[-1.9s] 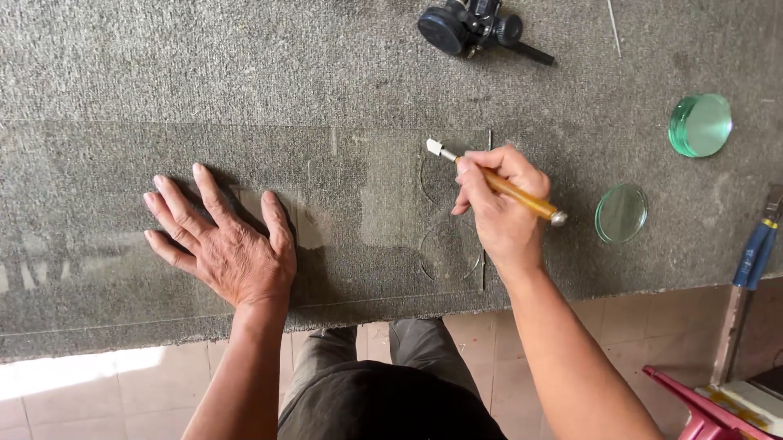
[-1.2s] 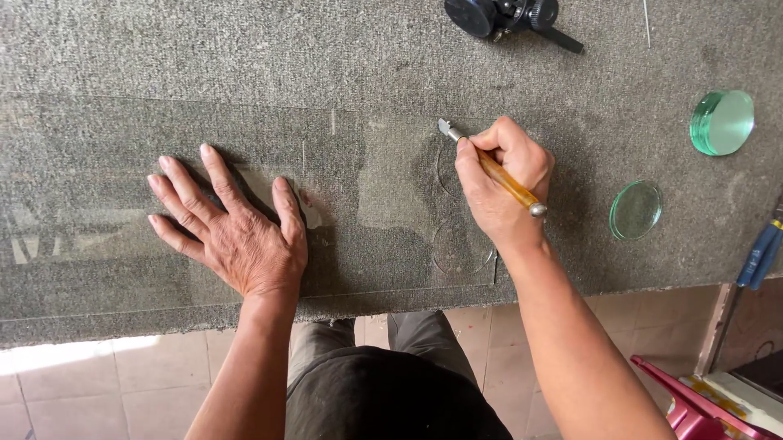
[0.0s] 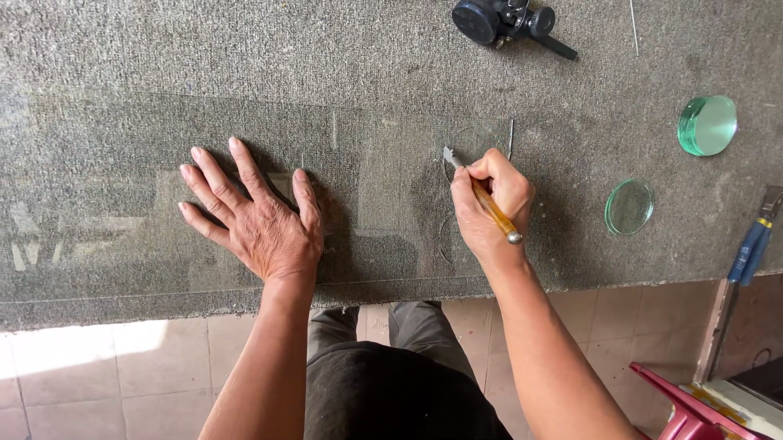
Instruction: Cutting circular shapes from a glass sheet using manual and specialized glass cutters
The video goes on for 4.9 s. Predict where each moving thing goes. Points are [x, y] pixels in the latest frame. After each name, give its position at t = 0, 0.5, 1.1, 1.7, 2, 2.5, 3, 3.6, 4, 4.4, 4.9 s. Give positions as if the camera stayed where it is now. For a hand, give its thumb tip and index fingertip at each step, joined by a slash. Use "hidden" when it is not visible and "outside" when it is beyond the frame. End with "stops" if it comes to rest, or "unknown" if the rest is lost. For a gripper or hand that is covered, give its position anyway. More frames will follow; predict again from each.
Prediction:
yellow-handled glass cutter: [483, 196] [498, 232] [482, 236] [479, 278] [489, 302] [482, 314] [507, 362] [545, 269] [501, 131] [501, 172] [478, 362]
long clear glass sheet: [245, 199] [245, 199] [245, 199] [245, 199] [245, 199] [245, 199] [245, 199] [245, 199] [217, 232] [210, 240] [205, 222]
left hand: [300, 171]/[232, 141] [300, 171]/[232, 143] [299, 171]/[231, 143] [300, 171]/[232, 144] [300, 171]/[231, 143] [301, 168]/[232, 140] [302, 179]/[231, 150] [339, 265]/[341, 274] [361, 320]/[350, 310] [377, 323]/[380, 317] [375, 280]/[384, 299]
right hand: [464, 169]/[474, 188] [471, 202]/[479, 222] [464, 206]/[471, 228] [461, 249]/[469, 270] [467, 273]/[472, 294] [463, 284]/[469, 299] [492, 327]/[491, 336] [528, 265]/[519, 252] [480, 137]/[488, 130] [474, 181]/[485, 173] [449, 351]/[451, 366]

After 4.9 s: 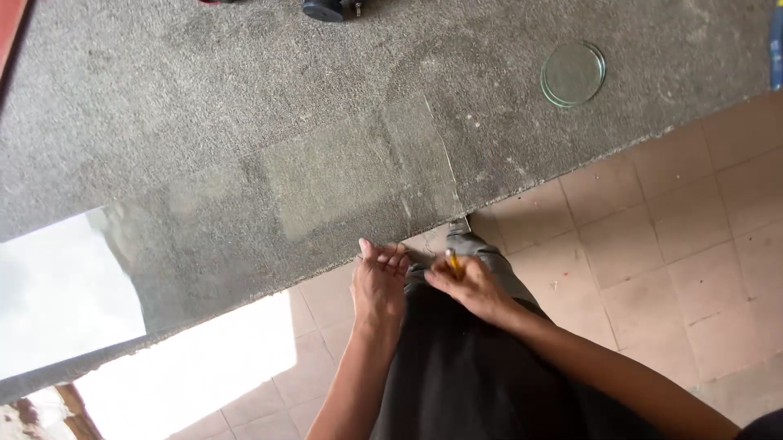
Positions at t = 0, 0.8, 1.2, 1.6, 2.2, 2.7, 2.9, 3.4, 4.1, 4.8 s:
yellow-handled glass cutter: [459, 271] [447, 245] [499, 185] [439, 163] [427, 125] [440, 89] [475, 77] [466, 125] [513, 226] [475, 172]
long clear glass sheet: [226, 238] [198, 239] [199, 236] [199, 228] [205, 221] [177, 231] [176, 221] stops
left hand: [364, 239]/[378, 251] [360, 234]/[373, 244] [357, 243]/[373, 242] [354, 244]/[373, 244] [354, 245]/[373, 242] [353, 225]/[372, 224] [348, 206]/[366, 200] [343, 226]/[354, 249] [374, 159]/[366, 145] [382, 103]/[357, 125]
right hand: [427, 270]/[437, 283] [420, 233]/[418, 254] [493, 191]/[483, 187] [435, 164]/[417, 167] [420, 127]/[405, 128] [426, 74]/[419, 82] [453, 96]/[459, 98] [449, 151]/[463, 145] [487, 231]/[515, 217] [448, 187]/[469, 176]

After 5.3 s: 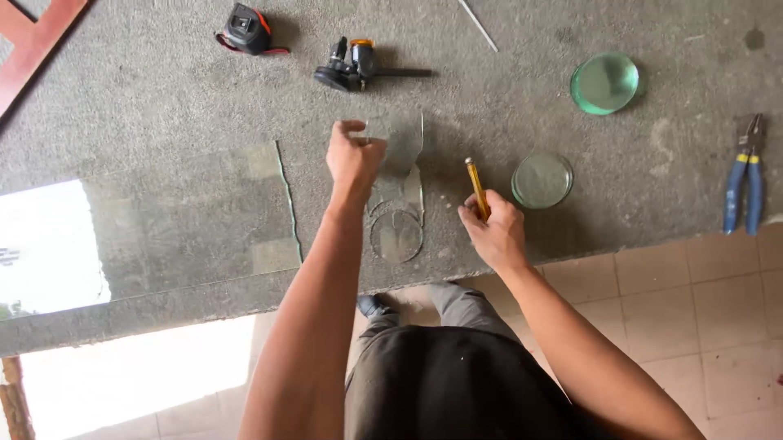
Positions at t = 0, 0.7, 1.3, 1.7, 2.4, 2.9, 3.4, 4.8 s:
yellow-handled glass cutter: [481, 199] [493, 188] [574, 198] [603, 165] [583, 334] [608, 403] [651, 393] [658, 364]
clear glass disc: [396, 235] [396, 235] [523, 214] [544, 180] stops
jagged glass offcut: [398, 193] [398, 193] [405, 192] [394, 196] [409, 200] [431, 196] [441, 199] [453, 222]
left hand: [374, 147]/[362, 131] [406, 248]/[364, 241] [418, 202]/[406, 197] [386, 199]/[355, 207] [399, 186]/[361, 198] [424, 185]/[386, 195] [411, 189]/[389, 201] [424, 227]/[422, 224]
right hand: [458, 211]/[464, 208] [480, 201]/[483, 198] [548, 205]/[543, 218] [574, 179]/[587, 166] [563, 334]/[563, 338] [589, 410]/[586, 409] [628, 397]/[624, 398] [642, 368]/[635, 370]

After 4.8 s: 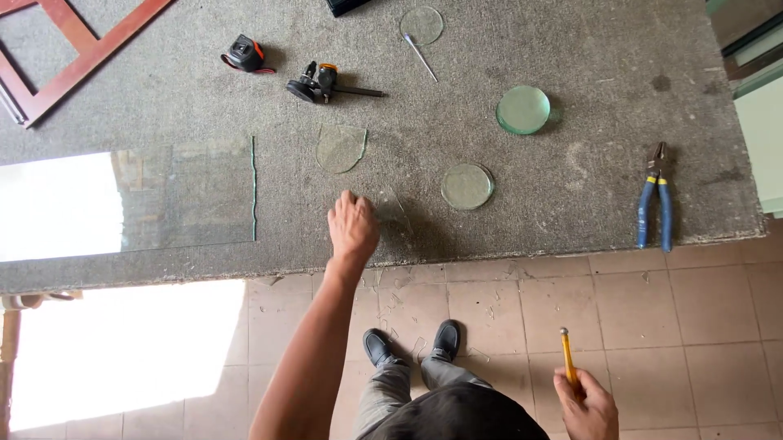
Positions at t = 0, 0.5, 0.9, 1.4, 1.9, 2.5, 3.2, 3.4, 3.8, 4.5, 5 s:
yellow-handled glass cutter: [570, 368] [566, 198] [545, 177] stops
blue-handled pliers: [656, 196] [656, 196] [651, 190] [582, 341] [463, 364] [421, 342] [397, 312] [396, 309] [396, 305] [396, 302] [396, 319]
clear glass disc: [340, 149] [340, 149] [340, 149] [342, 147] [341, 146] [379, 230] [376, 238] [378, 238] [379, 238] [382, 243] [385, 243]
left hand: [366, 218]/[365, 215] [377, 319]/[362, 300] [323, 200]/[316, 202] [353, 153]/[315, 168] [350, 157]/[315, 161] [377, 235]/[368, 219] [374, 247]/[358, 221] [374, 246]/[358, 219] [374, 246]/[358, 221] [374, 246]/[358, 224] [368, 250]/[361, 252]
right hand: [559, 375]/[556, 379] [557, 211]/[569, 195] [621, 208]/[652, 207] [569, 342]/[558, 350] [458, 399]/[453, 388] [423, 371]/[425, 367] [397, 338]/[394, 331] [397, 334]/[395, 330] [403, 327]/[401, 328] [399, 317]/[400, 321] [401, 344]/[401, 341]

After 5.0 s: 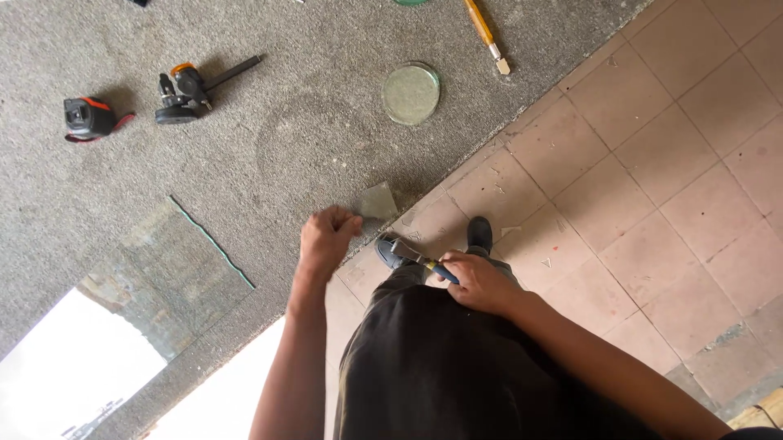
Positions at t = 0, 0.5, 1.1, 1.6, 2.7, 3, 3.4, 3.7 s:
blue-handled pliers: [429, 264] [435, 260] [425, 250] [427, 250] [479, 253] [538, 254] [590, 126] outside
clear glass disc: [372, 208] [365, 217] [365, 216] [368, 216] [363, 213] [377, 139] [399, 96] [407, 94]
left hand: [360, 223]/[356, 229] [364, 219]/[357, 213] [365, 215]/[341, 177] [364, 212]/[343, 180] [358, 210]/[346, 202] [365, 136]/[360, 130] [399, 103]/[370, 93] [432, 125]/[394, 71]
right hand: [449, 281]/[447, 279] [459, 281]/[453, 278] [447, 268]/[444, 266] [444, 264]/[447, 267] [488, 274]/[490, 278] [540, 271]/[531, 266] [576, 158]/[579, 158] [544, 26]/[558, 7]

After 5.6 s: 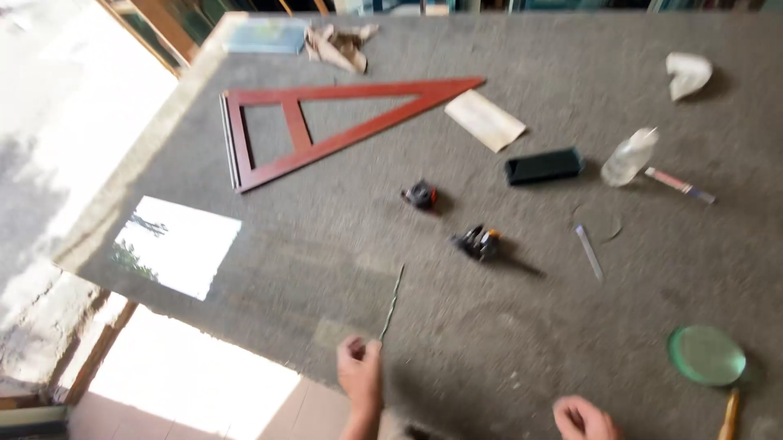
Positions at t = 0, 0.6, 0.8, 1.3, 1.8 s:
long clear glass sheet: [251, 271] [247, 263] [246, 261] [264, 259] [322, 286]
left hand: [375, 345]/[366, 339] [279, 316]/[285, 334] [279, 308]/[278, 333] [288, 310]/[293, 312] [367, 357]/[366, 375]

